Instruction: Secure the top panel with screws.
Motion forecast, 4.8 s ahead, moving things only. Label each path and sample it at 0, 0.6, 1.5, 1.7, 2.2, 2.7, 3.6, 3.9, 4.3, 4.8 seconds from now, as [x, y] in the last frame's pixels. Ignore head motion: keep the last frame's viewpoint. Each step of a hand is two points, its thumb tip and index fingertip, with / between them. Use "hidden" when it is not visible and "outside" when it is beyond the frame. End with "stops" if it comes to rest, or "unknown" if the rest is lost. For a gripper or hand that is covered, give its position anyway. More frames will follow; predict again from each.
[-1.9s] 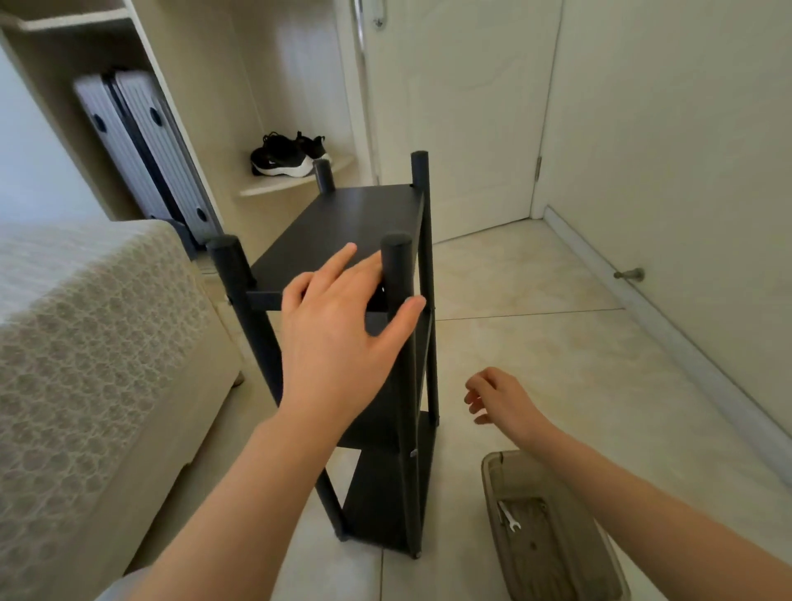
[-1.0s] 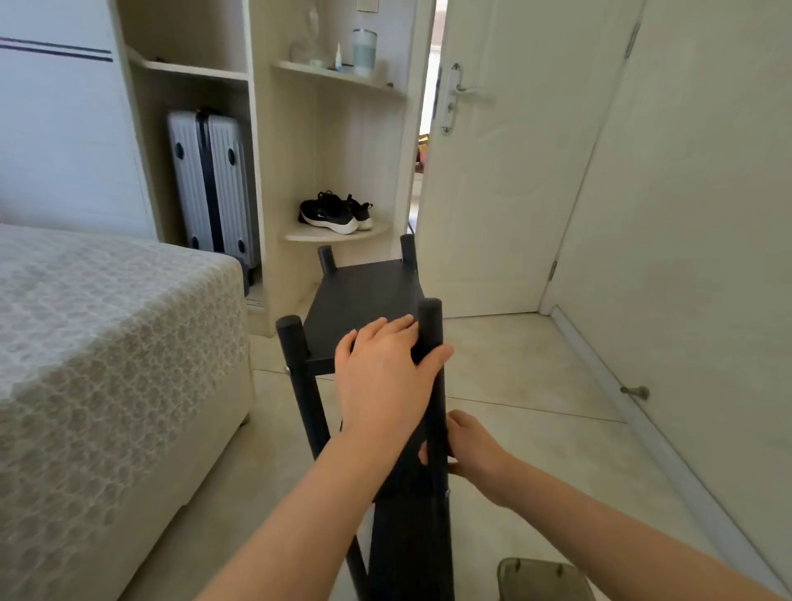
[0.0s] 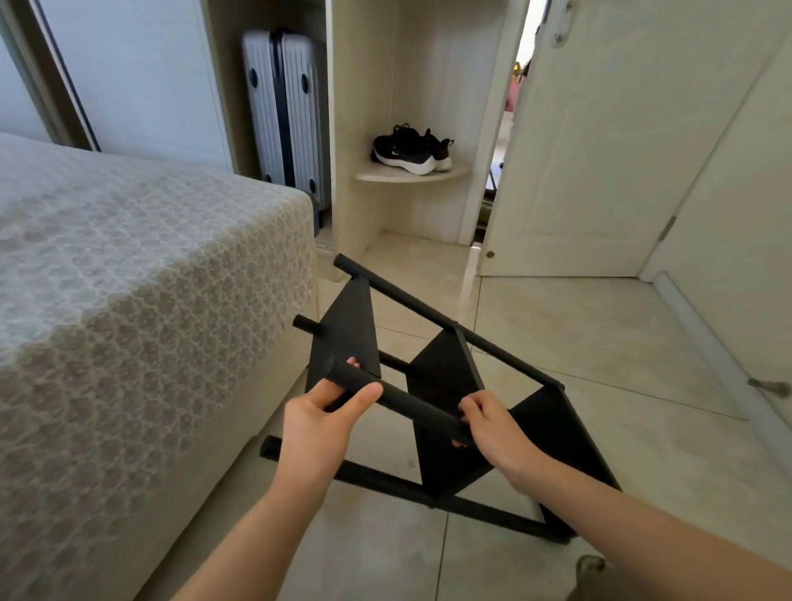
black three-tier shelf rack: [445, 415] [451, 464] [447, 481] [446, 484] [450, 478] stops
left hand: [377, 390]/[365, 366] [333, 527]/[327, 498] [311, 594]/[309, 547] outside/[308, 543] [319, 591]/[331, 531] [321, 590]/[327, 537] stops
right hand: [463, 398]/[455, 405] [433, 481]/[430, 488] [416, 524]/[415, 534] [413, 541]/[412, 550] [413, 541]/[413, 551] [369, 552]/[367, 554] [316, 568]/[311, 573] [317, 570]/[310, 580] [319, 582]/[313, 593] [318, 586]/[312, 599]

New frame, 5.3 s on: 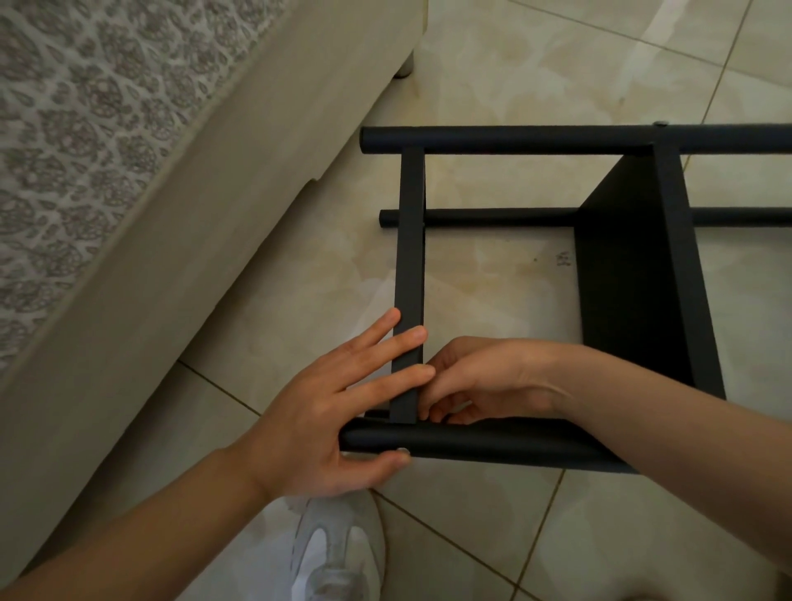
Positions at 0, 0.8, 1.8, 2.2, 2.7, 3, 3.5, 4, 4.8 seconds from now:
left hand: [412, 435]/[423, 355] [414, 434]/[425, 353] [412, 435]/[426, 354] [412, 435]/[426, 354] [412, 436]/[426, 355] [412, 438]/[426, 354] [412, 435]/[426, 351] [411, 434]/[428, 350] [402, 419]/[382, 341]
right hand: [413, 413]/[402, 419] [411, 414]/[405, 419] [407, 409]/[404, 416] [408, 410]/[406, 422] [406, 405]/[396, 415] [406, 408]/[399, 417] [411, 406]/[400, 416] [410, 403]/[401, 412] [483, 430]/[454, 391]

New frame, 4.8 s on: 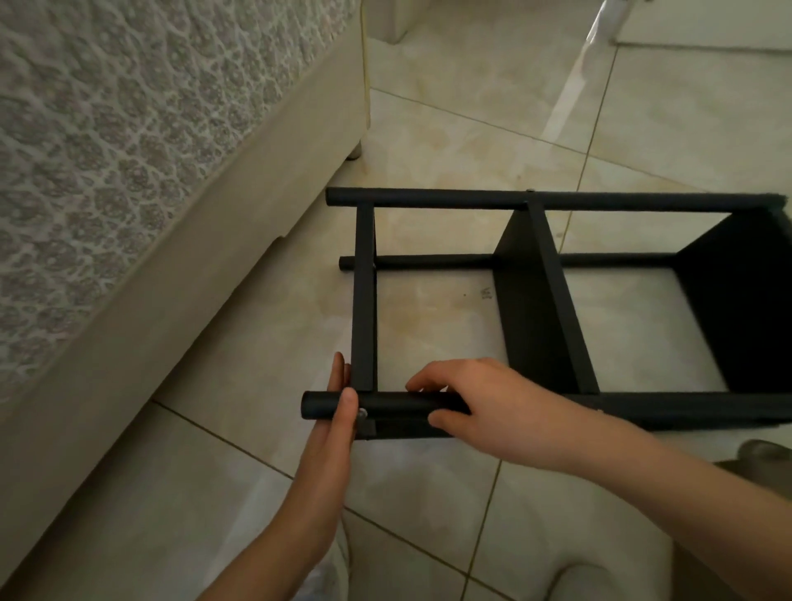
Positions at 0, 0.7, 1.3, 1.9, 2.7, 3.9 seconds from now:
black three-tier shelf rack: [544, 310] [633, 225] [734, 56] hidden hidden outside
left hand: [352, 393]/[339, 350] [417, 142]/[370, 107] unknown
right hand: [419, 412]/[396, 385] [575, 273]/[530, 223] outside unknown

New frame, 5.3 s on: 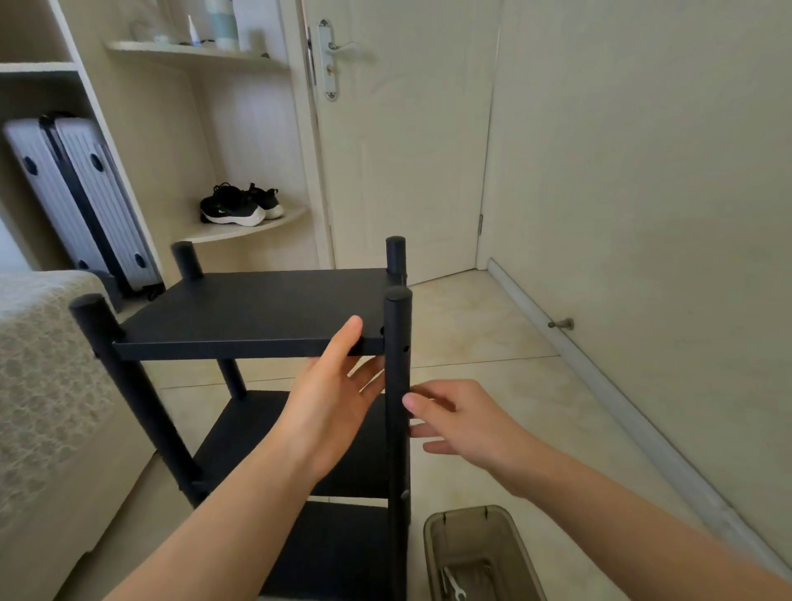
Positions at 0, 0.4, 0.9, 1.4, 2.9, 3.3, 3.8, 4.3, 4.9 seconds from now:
left hand: [365, 325]/[379, 337] [377, 329]/[384, 336] [404, 365]/[396, 356] [405, 373]/[399, 364] [400, 371]/[396, 356] [401, 369]/[401, 354] [398, 370]/[394, 356] [404, 367]/[385, 347] [377, 332]/[374, 346]
right hand: [403, 390]/[397, 398] [404, 385]/[401, 395] [404, 386]/[406, 398] [407, 396]/[408, 397] outside/[439, 593] outside/[438, 578] [468, 589]/[460, 587] [468, 484]/[456, 488] [424, 390]/[410, 376]

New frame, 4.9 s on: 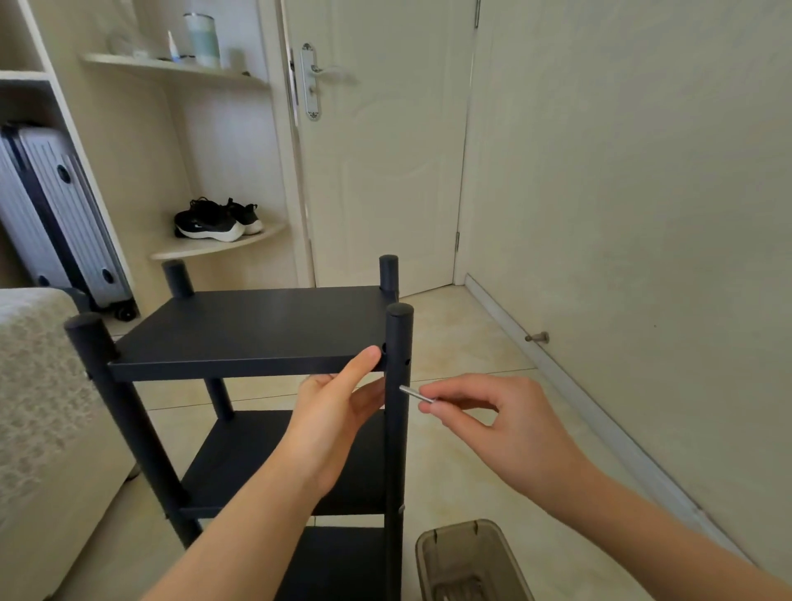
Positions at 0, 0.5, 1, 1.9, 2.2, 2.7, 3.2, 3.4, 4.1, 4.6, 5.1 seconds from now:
long silver screw: [417, 395] [429, 379] [426, 375] [415, 368] [414, 369] [413, 369] [412, 368] [411, 367] [413, 367] [411, 366] hidden
left hand: [380, 350]/[372, 364] [384, 360]/[351, 367] [387, 360]/[350, 367] [384, 360]/[364, 370] [383, 359]/[367, 372] [380, 356]/[365, 370] [379, 354]/[364, 363] [377, 354]/[358, 362] [379, 354]/[359, 366] [377, 350]/[361, 366] [373, 348]/[349, 355]
right hand: [427, 406]/[414, 393] [440, 393]/[428, 376] [437, 389]/[424, 371] [416, 375]/[413, 368] [416, 375]/[414, 369] [413, 377]/[412, 367] [411, 376]/[410, 366] [409, 373]/[410, 366] [410, 371]/[412, 365] [409, 372]/[406, 361] [403, 355]/[407, 334]

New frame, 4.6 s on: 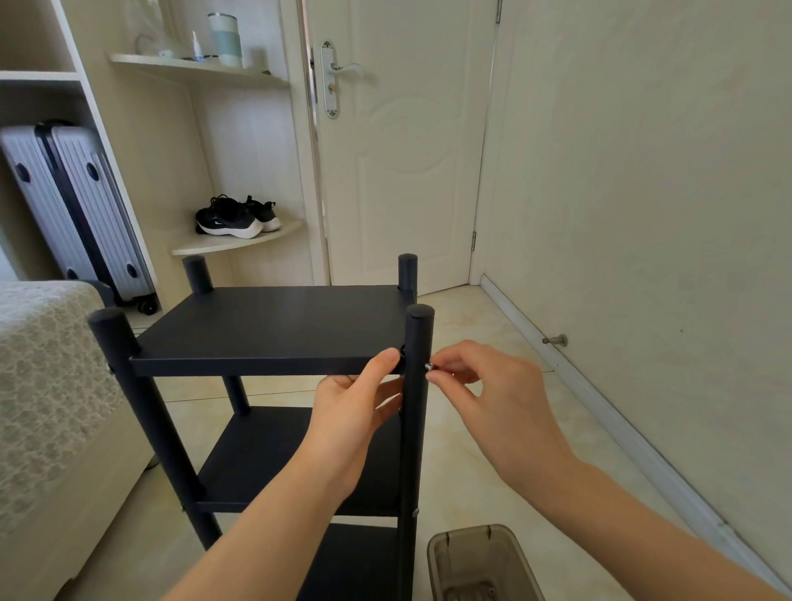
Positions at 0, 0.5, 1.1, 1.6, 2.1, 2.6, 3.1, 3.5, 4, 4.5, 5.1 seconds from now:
left hand: [394, 350]/[377, 365] [391, 347]/[366, 354] [391, 344]/[366, 351] [393, 347]/[380, 360] [392, 346]/[381, 356] [390, 338]/[376, 355] [393, 341]/[378, 352] [399, 352]/[401, 390] [429, 361]/[397, 340] [426, 354]/[390, 317] [424, 351]/[391, 322]
right hand: [426, 372]/[423, 362] [420, 355]/[425, 333] [416, 352]/[415, 327] [419, 361]/[414, 334] [424, 364]/[413, 335] [420, 362]/[411, 330] [417, 355]/[409, 319] [416, 359]/[407, 327] [424, 343]/[412, 333] [408, 324]/[383, 336] [438, 366]/[424, 379]

